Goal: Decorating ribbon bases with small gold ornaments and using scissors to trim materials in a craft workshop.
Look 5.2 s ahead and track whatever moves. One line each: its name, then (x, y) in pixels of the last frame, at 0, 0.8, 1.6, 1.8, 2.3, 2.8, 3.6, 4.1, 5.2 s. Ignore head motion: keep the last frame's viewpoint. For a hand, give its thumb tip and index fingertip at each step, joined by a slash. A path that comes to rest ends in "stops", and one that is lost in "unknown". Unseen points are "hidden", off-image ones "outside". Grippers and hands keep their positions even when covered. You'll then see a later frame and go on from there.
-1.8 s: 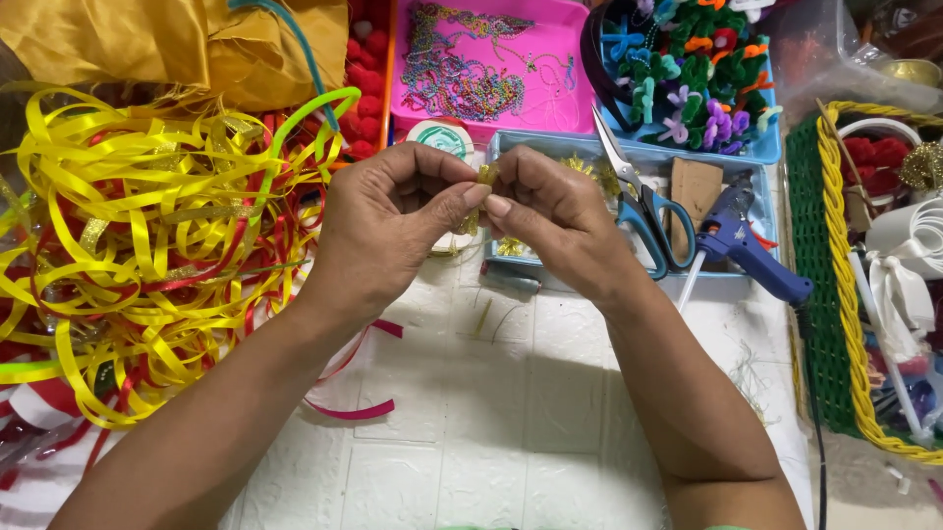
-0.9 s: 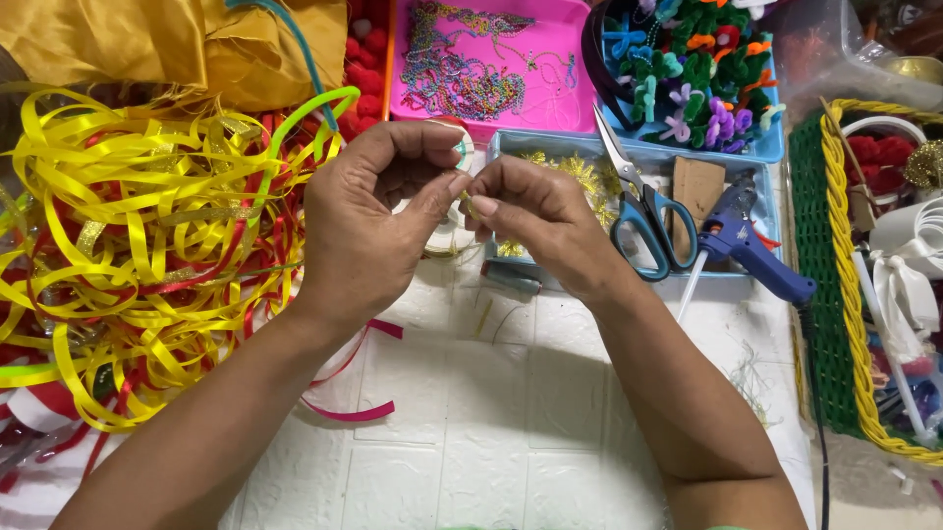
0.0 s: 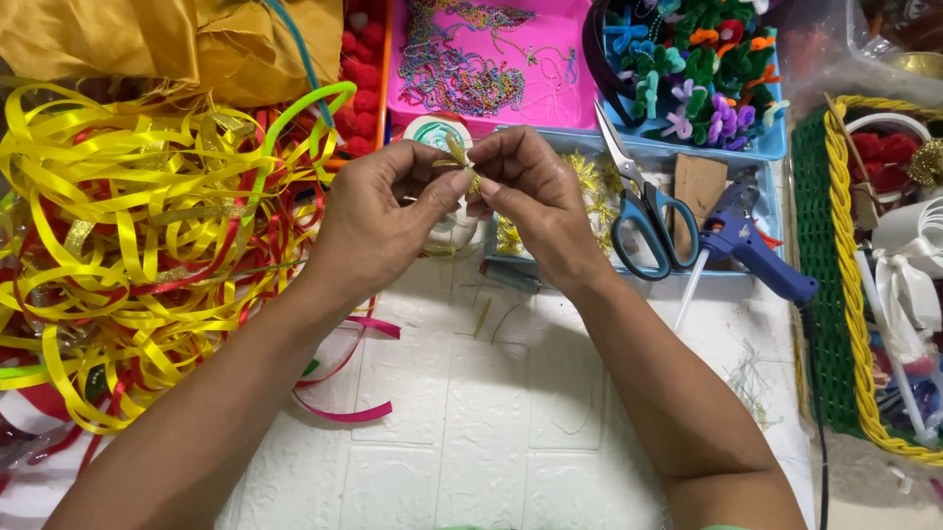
left hand: (467, 177)/(464, 172) (460, 192)/(464, 186) (460, 174)/(458, 183) (453, 173)/(456, 188) (454, 175)/(449, 197) (452, 168)/(450, 197) (459, 173)/(456, 189) (461, 180)/(456, 188) (458, 190)/(460, 198)
right hand: (479, 184)/(475, 159) (488, 183)/(478, 148) (478, 176)/(471, 183) (477, 177)/(468, 187) (486, 173)/(475, 184) (480, 182)/(470, 191) (481, 178)/(472, 180) (481, 179)/(476, 188) (484, 179)/(478, 190)

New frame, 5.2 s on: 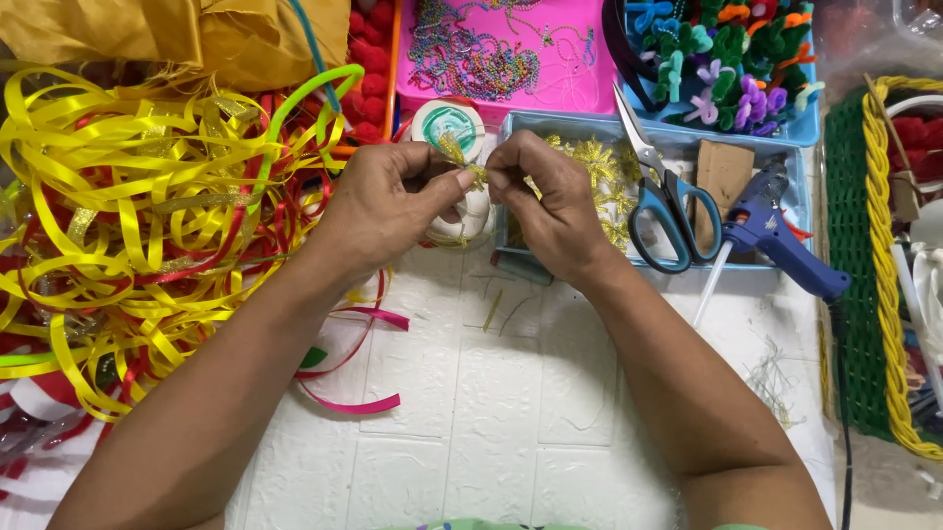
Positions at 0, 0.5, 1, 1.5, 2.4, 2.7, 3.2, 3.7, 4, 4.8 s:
small gold ribbon bow: (467, 166) (460, 172) (471, 186) (468, 189) (468, 210) (477, 184) (472, 167) (473, 206) (468, 201) (474, 175)
left hand: (468, 179)/(470, 188) (463, 189)/(466, 198) (468, 200)/(474, 204) (458, 201)/(464, 206) (460, 224)/(466, 229) (480, 198)/(487, 202) (477, 178)/(471, 180) (476, 213)/(474, 217) (469, 206)/(467, 208) (468, 176)/(462, 182)
right hand: (495, 168)/(489, 179) (491, 169)/(487, 184) (516, 154)/(505, 165) (488, 181)/(480, 196) (477, 214)/(475, 226) (486, 192)/(480, 204) (474, 193)/(477, 193) (493, 210)/(487, 223) (496, 191)/(485, 202) (495, 181)/(487, 192)

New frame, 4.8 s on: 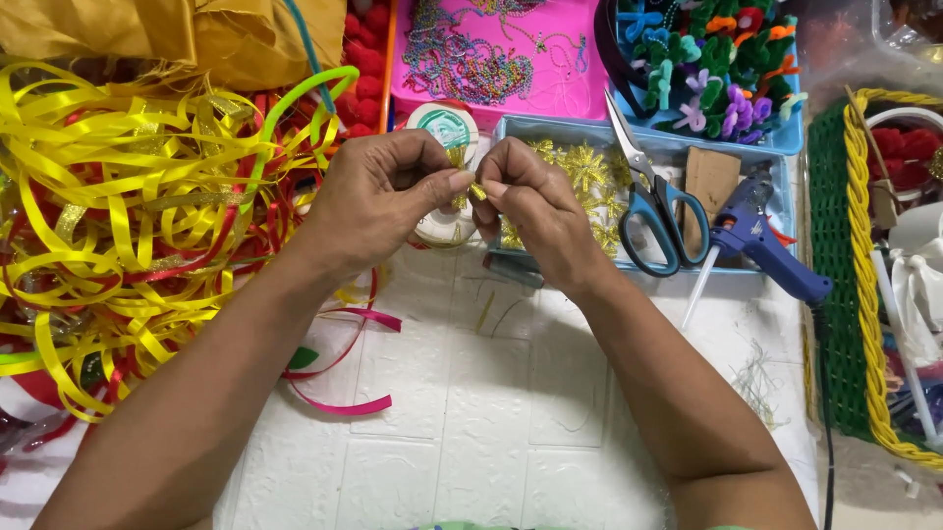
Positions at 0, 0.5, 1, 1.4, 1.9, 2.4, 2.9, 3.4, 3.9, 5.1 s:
small gold ribbon bow: (469, 177) (460, 181) (474, 198) (466, 206) (463, 228) (456, 221) (454, 226) (456, 232) (467, 217) (471, 209)
left hand: (463, 178)/(457, 184) (467, 173)/(460, 187) (479, 193)/(470, 202) (473, 212)/(463, 216) (459, 209)/(457, 209) (445, 200)/(442, 204) (457, 210)/(448, 206) (461, 222)/(460, 227) (467, 224)/(463, 215) (468, 213)/(465, 207)
right hand: (489, 183)/(482, 193) (478, 188)/(476, 198) (501, 169)/(476, 167) (484, 192)/(475, 188) (474, 199)/(471, 200) (500, 204)/(474, 184) (458, 236)/(457, 201) (469, 235)/(476, 252) (473, 223)/(475, 232) (478, 230)/(478, 242)

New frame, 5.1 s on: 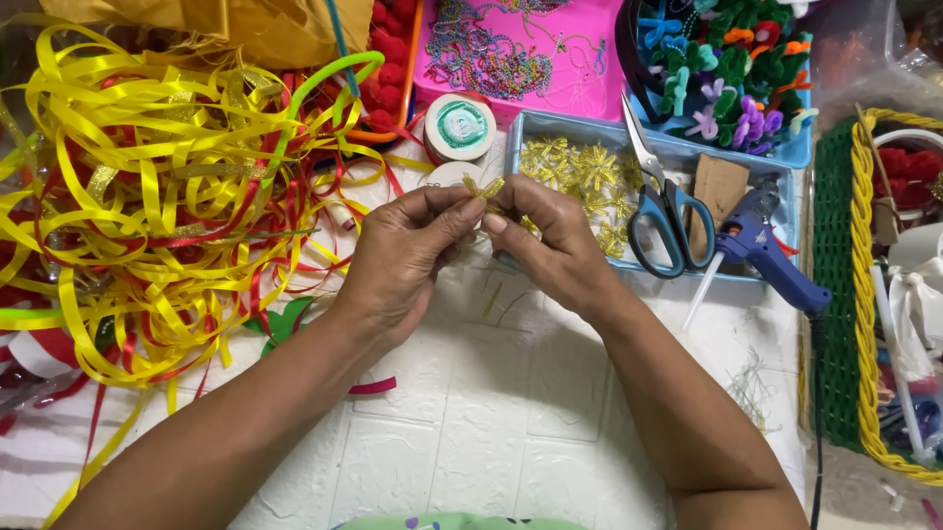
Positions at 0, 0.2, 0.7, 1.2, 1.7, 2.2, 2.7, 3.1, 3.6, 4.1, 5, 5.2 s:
small gold ribbon bow: (485, 197) (491, 202) (488, 204) (491, 211) (492, 224) (482, 216) (476, 214) (480, 213) (487, 232) (491, 241) (488, 202) (491, 207)
left hand: (482, 202)/(478, 196) (489, 205)/(485, 201) (488, 218)/(488, 218) (489, 216)/(491, 210) (487, 219)/(489, 215) (474, 202)/(475, 203) (466, 199)/(470, 202) (472, 200)/(472, 202) (492, 223)/(494, 215) (494, 229)/(501, 217) (479, 209)/(466, 185) (483, 214)/(473, 184)
right hand: (491, 218)/(489, 230) (499, 216)/(494, 230) (504, 212)/(498, 224) (499, 204)/(492, 204) (502, 202)/(496, 199) (497, 206)/(493, 206) (490, 209)/(481, 218) (496, 198)/(486, 183) (491, 200)/(491, 210) (495, 205)/(489, 210) (520, 186)/(497, 180) (513, 193)/(491, 188)

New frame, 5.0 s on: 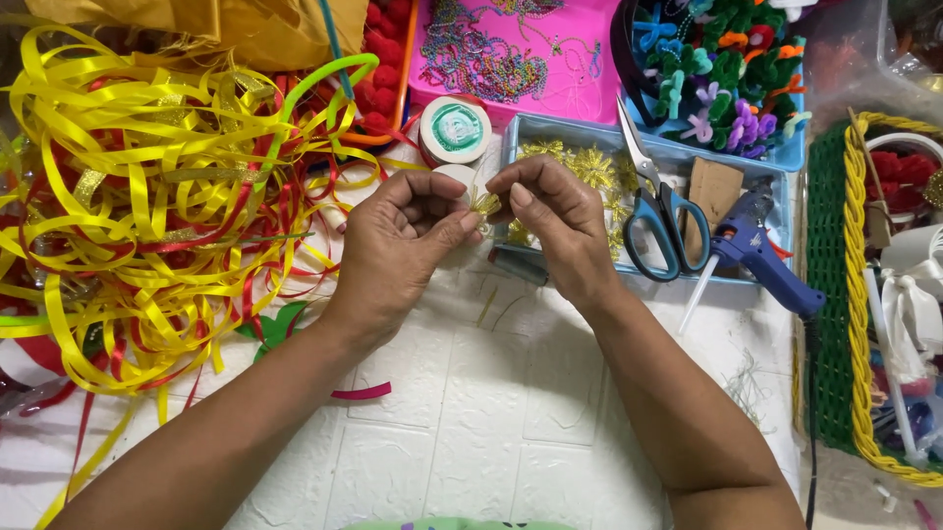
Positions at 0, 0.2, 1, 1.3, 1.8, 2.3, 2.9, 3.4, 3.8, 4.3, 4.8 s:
small gold ribbon bow: (485, 206) (488, 211) (483, 224) (479, 225) (479, 204) (489, 194) (478, 213) (494, 198) (495, 200) (487, 209) (488, 201)
left hand: (475, 213)/(463, 188) (479, 217)/(470, 187) (476, 211)/(475, 202) (465, 206)/(469, 209) (462, 202)/(461, 193) (469, 214)/(462, 175) (456, 204)/(448, 185) (465, 207)/(465, 203) (473, 217)/(478, 207) (467, 214)/(471, 204) (477, 224)/(479, 206)
right hand: (517, 190)/(494, 184) (509, 197)/(488, 191) (498, 200)/(488, 210) (489, 205)/(480, 216) (486, 207)/(473, 192) (498, 198)/(490, 206) (484, 220)/(477, 228) (497, 206)/(494, 217) (497, 207)/(494, 218) (494, 218)/(484, 228) (492, 212)/(484, 226)

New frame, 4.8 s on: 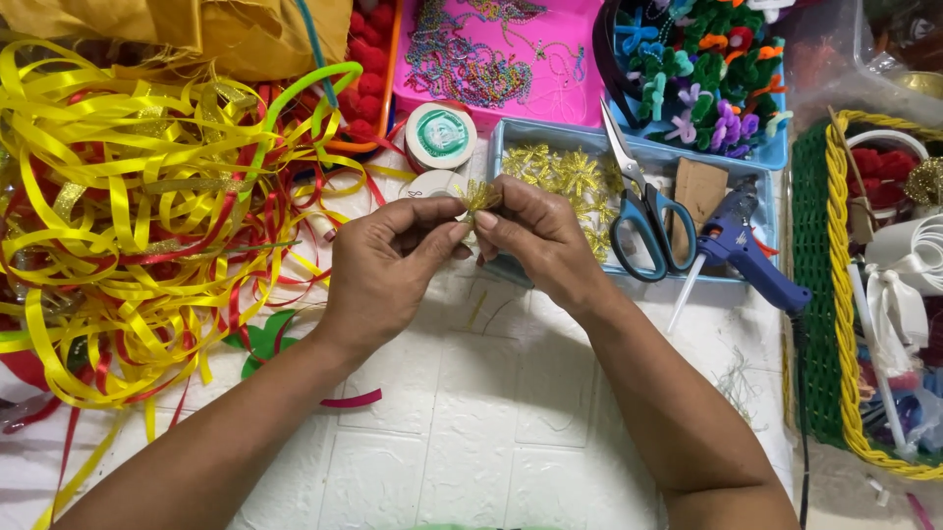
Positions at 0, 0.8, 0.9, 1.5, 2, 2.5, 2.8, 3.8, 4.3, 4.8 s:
small gold ribbon bow: (474, 205) (462, 204) (457, 206) (451, 205) (463, 217) (462, 217) (470, 219) (454, 216) (459, 221) (471, 223)
left hand: (464, 228)/(466, 210) (454, 214)/(453, 198) (449, 211)/(449, 201) (455, 217)/(450, 222) (459, 232)/(457, 240) (459, 237)/(459, 248) (466, 229)/(462, 226) (455, 208)/(455, 223) (457, 217)/(457, 224) (466, 225)/(460, 232)
right hand: (478, 216)/(471, 230) (469, 228)/(464, 228) (464, 228)/(459, 229) (470, 220)/(466, 232) (488, 218)/(485, 231) (504, 198)/(476, 184) (484, 210)/(480, 217) (466, 225)/(465, 210) (472, 229)/(483, 232) (482, 223)/(478, 242)

